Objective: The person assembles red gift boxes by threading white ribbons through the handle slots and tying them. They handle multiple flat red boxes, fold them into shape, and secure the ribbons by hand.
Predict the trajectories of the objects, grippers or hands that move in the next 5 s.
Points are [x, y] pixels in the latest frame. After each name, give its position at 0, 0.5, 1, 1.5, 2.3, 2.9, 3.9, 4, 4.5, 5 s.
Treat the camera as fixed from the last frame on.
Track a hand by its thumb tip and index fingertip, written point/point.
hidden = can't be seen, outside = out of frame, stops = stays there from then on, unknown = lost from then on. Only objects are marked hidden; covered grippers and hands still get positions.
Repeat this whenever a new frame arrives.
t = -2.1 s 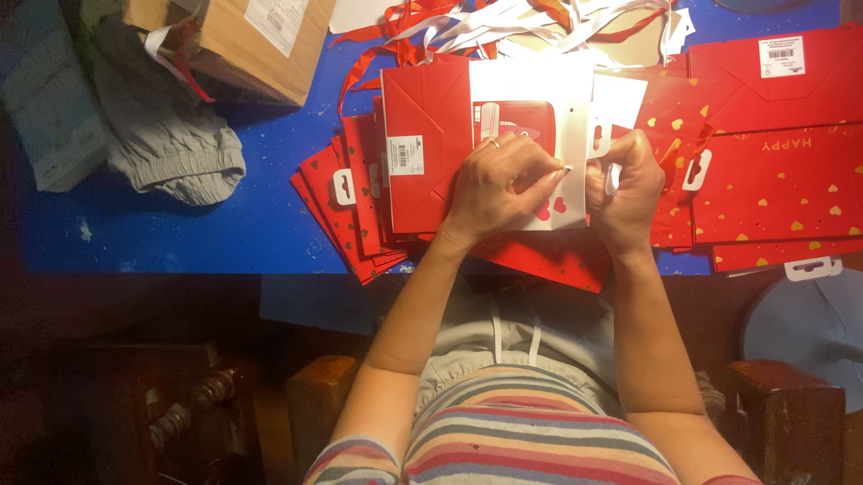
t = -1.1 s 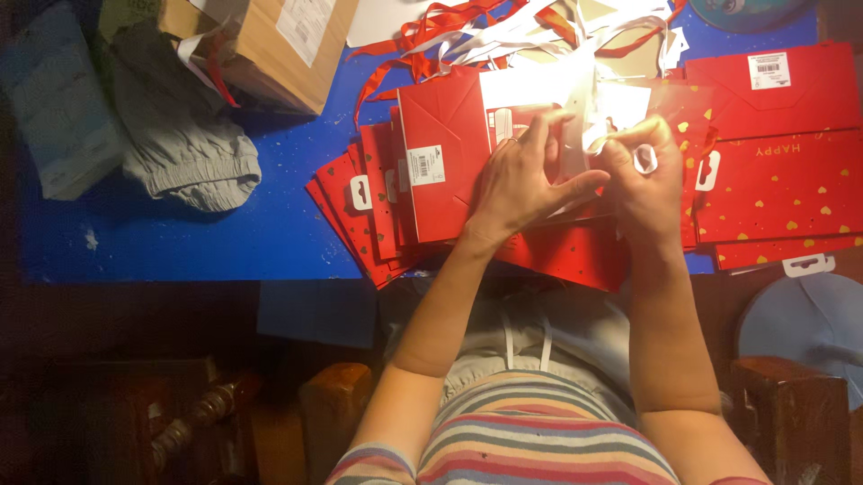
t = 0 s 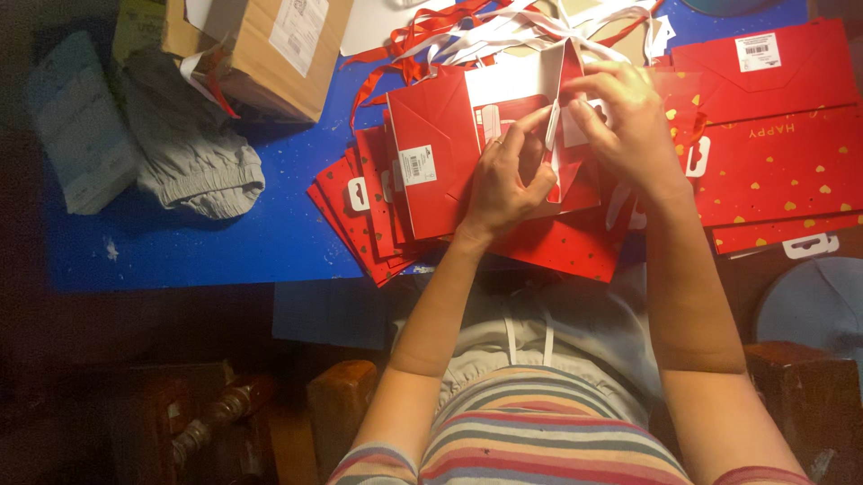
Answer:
white and red gift bag with pink picture: [491, 148] [495, 141] [631, 95] [776, 113] stops
red Valentine's gift bag with gold hearts: [539, 236] [539, 236] [539, 236] [529, 180] [498, 161] stops
white ribbon handle: [616, 205] [616, 205] hidden hidden [576, 156] [555, 145] [545, 176] [546, 174] [554, 161] [549, 166]
left hand: [546, 167]/[546, 107] [539, 176]/[549, 116] [646, 223]/[678, 185] [620, 220]/[629, 170] [584, 165]/[562, 151] [548, 149]/[541, 145] [548, 144]/[536, 142] [552, 146]/[539, 144] [546, 149]/[539, 148] [542, 148]/[536, 146]
right hand: [581, 97]/[577, 80] [608, 109]/[609, 83] [720, 162]/[737, 127] [812, 217]/[844, 194] [599, 160]/[598, 134] [574, 150]/[569, 125] [569, 156]/[573, 147] [570, 159]/[576, 149] [624, 145]/[630, 140] [584, 145]/[599, 129]

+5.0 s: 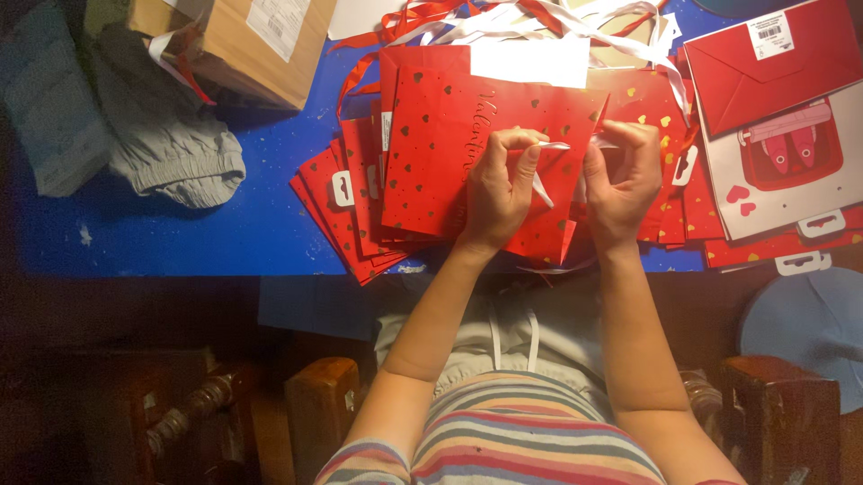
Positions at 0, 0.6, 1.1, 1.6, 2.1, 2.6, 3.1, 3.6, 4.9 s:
white ribbon handle: [543, 164] [554, 161] [547, 183] [555, 157] [549, 148] [537, 154] [539, 166] [532, 167] [542, 176]
left hand: [537, 146]/[531, 144] [569, 152]/[567, 133] [559, 147]/[553, 140] [567, 154]/[562, 133] [563, 150]/[553, 131] [560, 147]/[549, 133] [562, 148]/[554, 147] [553, 145]/[544, 143] [562, 163]/[555, 153]
right hand: [581, 144]/[597, 128] [570, 163]/[575, 149] [570, 156]/[577, 151] [572, 157]/[578, 152] [570, 156]/[578, 153] [570, 155]/[578, 153] [569, 155]/[577, 153] [563, 153]/[575, 152] [573, 168]/[578, 162]

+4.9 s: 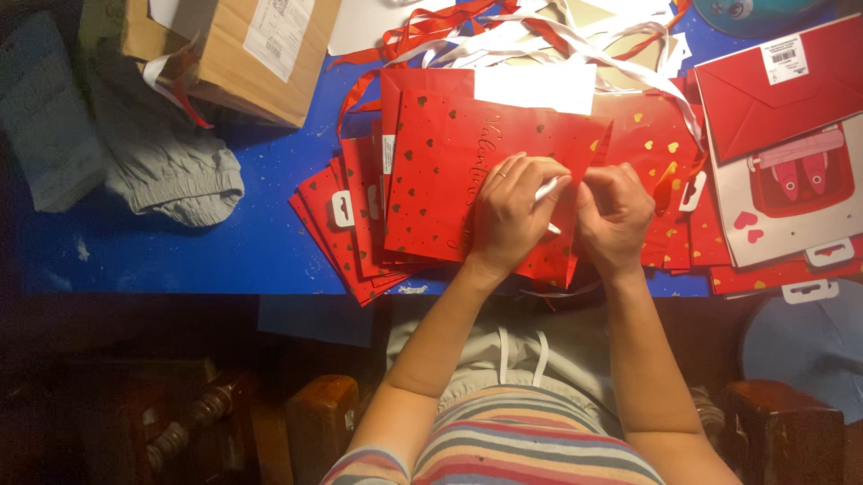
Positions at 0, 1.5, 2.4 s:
white ribbon handle: [545, 191] [536, 213] [541, 218]

